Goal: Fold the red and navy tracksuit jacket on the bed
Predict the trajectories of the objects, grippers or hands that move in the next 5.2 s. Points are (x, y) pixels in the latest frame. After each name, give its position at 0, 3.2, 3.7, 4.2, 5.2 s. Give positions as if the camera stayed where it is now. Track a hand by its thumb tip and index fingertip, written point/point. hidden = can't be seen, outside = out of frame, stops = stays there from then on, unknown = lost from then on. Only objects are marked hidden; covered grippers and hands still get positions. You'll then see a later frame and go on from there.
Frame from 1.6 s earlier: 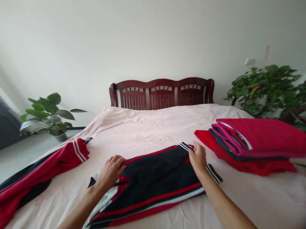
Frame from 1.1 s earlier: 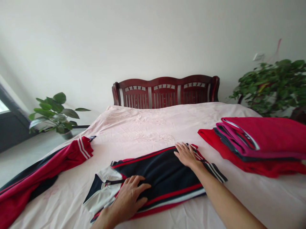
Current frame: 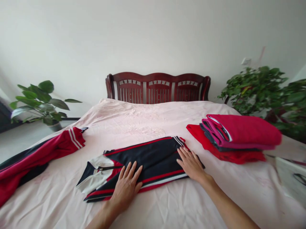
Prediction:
red and navy tracksuit jacket: (141, 167) (137, 170) (135, 169) (131, 171) (134, 167)
left hand: (140, 181)/(143, 167) (184, 158)/(176, 144) (169, 143)/(165, 135) (128, 151)/(132, 149) (135, 158)/(134, 148)
right hand: (178, 158)/(177, 149) (186, 142)/(184, 145) (172, 137)/(168, 134) (136, 158)/(132, 150) (135, 207)/(130, 183)

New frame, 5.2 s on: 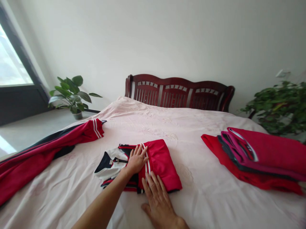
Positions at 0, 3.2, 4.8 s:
red and navy tracksuit jacket: (146, 165) (135, 160) (136, 163)
left hand: (147, 157)/(147, 147) (131, 144)/(136, 147) (131, 190)/(147, 181)
right hand: (144, 203)/(143, 179) (135, 160)/(137, 147) (157, 154)/(162, 147)

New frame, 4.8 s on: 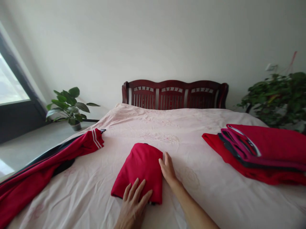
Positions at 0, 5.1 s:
red and navy tracksuit jacket: (140, 172) (249, 130)
left hand: (137, 202)/(152, 191) (130, 167)/(131, 161)
right hand: (160, 159)/(164, 152) (201, 170)/(196, 167)

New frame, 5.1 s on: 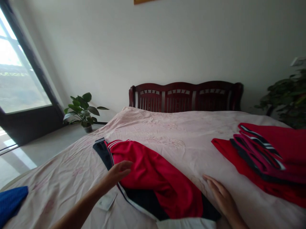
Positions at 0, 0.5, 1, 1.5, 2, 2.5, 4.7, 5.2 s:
red and navy tracksuit jacket with badge: (155, 181) (155, 181) (155, 181) (155, 181) (155, 181) (155, 181) (171, 173) (221, 163)
small white packet: (106, 202) (106, 202) (108, 192) (113, 185) (110, 183) (112, 182) hidden hidden
left hand: (131, 170)/(133, 164) (110, 188)/(112, 179) (111, 187)/(109, 191) (115, 180)/(116, 180) (109, 183)/(115, 174) (106, 182)/(117, 171) (141, 164)/(142, 158) (215, 197)/(226, 214)
right hand: (209, 180)/(203, 176) (201, 184)/(196, 180) (201, 184)/(196, 180) (201, 185)/(197, 181) (201, 185)/(197, 180) (201, 185)/(197, 180) (195, 169)/(188, 167) unknown

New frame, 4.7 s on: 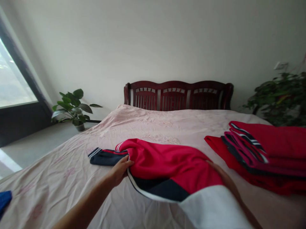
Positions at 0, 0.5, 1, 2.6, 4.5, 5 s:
red and navy tracksuit jacket with badge: (167, 170) (215, 160) (183, 187) (167, 174) (156, 175) (162, 168)
left hand: (137, 163)/(138, 156) (208, 191)/(218, 207) (131, 174)/(134, 173) unknown

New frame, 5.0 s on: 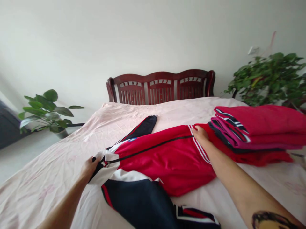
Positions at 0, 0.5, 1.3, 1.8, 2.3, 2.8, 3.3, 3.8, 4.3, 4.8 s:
red and navy tracksuit jacket with badge: (155, 162) (156, 166) (153, 166) (151, 165) (152, 180) (152, 175) (152, 175) (152, 175) (155, 174) (155, 169)
right hand: (191, 130)/(191, 131) (210, 168)/(207, 162) unknown

